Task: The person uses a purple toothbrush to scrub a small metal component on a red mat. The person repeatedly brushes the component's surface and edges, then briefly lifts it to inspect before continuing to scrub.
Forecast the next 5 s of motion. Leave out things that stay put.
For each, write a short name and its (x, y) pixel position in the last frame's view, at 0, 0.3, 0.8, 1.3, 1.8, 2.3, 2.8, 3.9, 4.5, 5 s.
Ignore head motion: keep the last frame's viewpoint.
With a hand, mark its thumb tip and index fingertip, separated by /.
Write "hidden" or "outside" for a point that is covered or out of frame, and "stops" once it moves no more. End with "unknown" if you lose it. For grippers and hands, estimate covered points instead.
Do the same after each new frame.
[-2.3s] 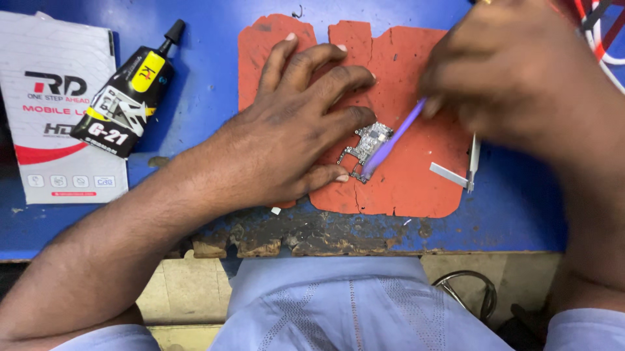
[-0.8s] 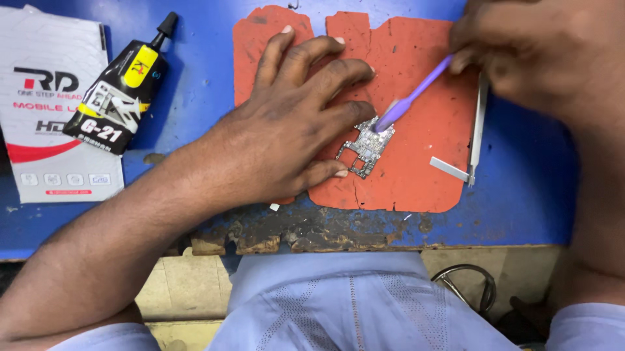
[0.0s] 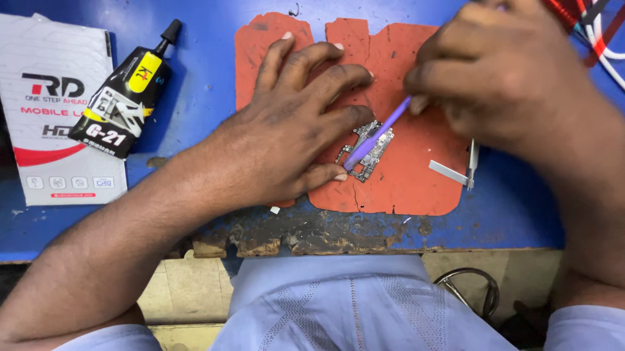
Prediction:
purple toothbrush: (384, 128) (385, 125) (391, 116) (414, 100) (390, 136) (397, 127) (411, 118) (397, 117) (395, 109) (408, 98)
right hand: (456, 79)/(437, 81) (454, 80)/(436, 78) (452, 83)/(437, 80) (455, 70)/(438, 71) (462, 91)/(438, 91) (458, 95)/(443, 92) (441, 81)/(429, 76) (462, 80)/(438, 78) (458, 70)/(439, 71) (454, 64)/(441, 66)

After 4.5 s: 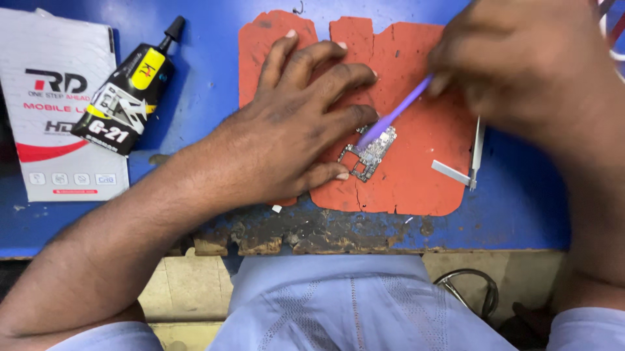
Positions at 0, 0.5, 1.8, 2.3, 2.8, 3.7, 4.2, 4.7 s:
purple toothbrush: (398, 109) (412, 98) (402, 106) (413, 103) (391, 134) (393, 143) (421, 105) (403, 115)
right hand: (462, 70)/(443, 71) (458, 64)/(445, 67) (456, 63)/(443, 66) (458, 66)/(441, 67) (460, 92)/(442, 86) (458, 100)/(435, 100) (462, 84)/(449, 76) (465, 99)/(443, 85)

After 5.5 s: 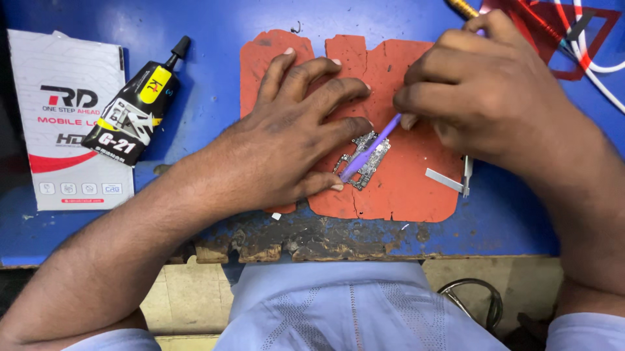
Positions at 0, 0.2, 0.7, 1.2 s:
purple toothbrush: (378, 142) (397, 115) (413, 121) (443, 99)
left hand: (331, 192)/(363, 130) (330, 192)/(362, 128) (324, 193)/(357, 134) (312, 186)/(346, 132)
right hand: (439, 99)/(417, 99) (438, 85)/(428, 77) (431, 93)/(423, 80) (497, 57)/(499, 55)

